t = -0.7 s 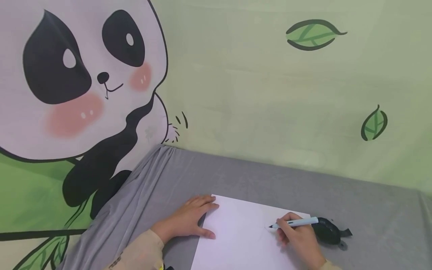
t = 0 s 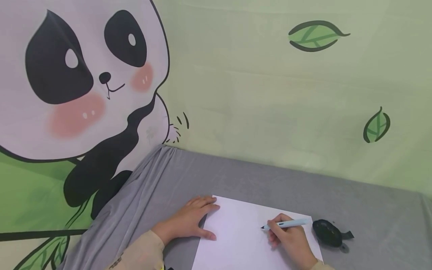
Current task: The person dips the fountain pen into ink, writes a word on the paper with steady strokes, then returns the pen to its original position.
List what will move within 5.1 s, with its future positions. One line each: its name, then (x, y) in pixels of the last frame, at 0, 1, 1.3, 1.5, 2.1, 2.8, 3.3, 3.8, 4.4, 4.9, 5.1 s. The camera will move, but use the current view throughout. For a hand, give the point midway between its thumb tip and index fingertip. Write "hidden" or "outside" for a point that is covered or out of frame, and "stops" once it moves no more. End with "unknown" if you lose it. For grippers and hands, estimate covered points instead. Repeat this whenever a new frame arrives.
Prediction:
light blue fountain pen: (283, 224) (283, 225) (284, 225) (284, 225) (287, 226) (289, 226) (292, 225) (295, 222) (294, 221) (294, 216) (297, 214)
right hand: (262, 217) (261, 218) (262, 217) (263, 218) (266, 218) (268, 218) (270, 217) (271, 212) (271, 210) (277, 202) (281, 200)

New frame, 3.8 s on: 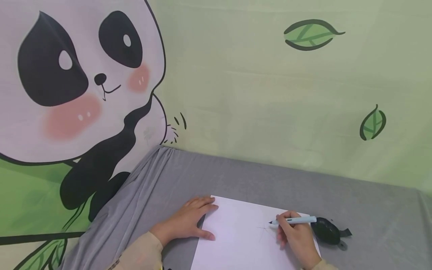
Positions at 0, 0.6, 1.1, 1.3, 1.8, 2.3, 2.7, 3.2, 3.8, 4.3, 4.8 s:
light blue fountain pen: (293, 221) (292, 219) (292, 215) (295, 213) (302, 210) (315, 212) (331, 216) (345, 224) (356, 235) (351, 238) (349, 240)
right hand: (270, 211) (269, 209) (275, 201) (279, 199) (286, 199) (302, 201) (315, 204) (331, 212) (345, 224) (345, 230) (341, 237)

